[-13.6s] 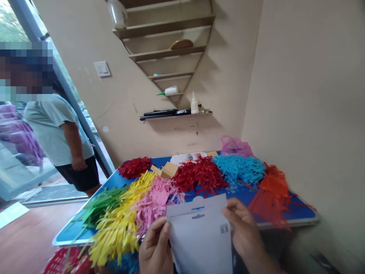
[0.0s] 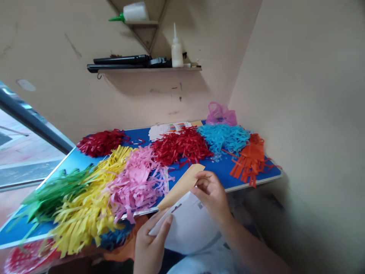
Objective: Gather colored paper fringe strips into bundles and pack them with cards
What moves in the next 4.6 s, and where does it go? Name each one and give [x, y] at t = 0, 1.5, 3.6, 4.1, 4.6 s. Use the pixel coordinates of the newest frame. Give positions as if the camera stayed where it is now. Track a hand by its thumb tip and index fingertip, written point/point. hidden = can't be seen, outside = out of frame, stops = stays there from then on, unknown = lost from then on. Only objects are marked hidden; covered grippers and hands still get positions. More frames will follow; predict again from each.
white printed packaging card: [188, 225] [182, 224] [181, 209] [183, 217] [194, 206]
folded brown kraft cardboard: [182, 185] [187, 185] [187, 175] [185, 178] [192, 173]
right hand: [193, 187]/[199, 177] [186, 213]/[188, 220] [196, 184]/[191, 192] [190, 187]/[187, 196] [204, 177]/[200, 178]

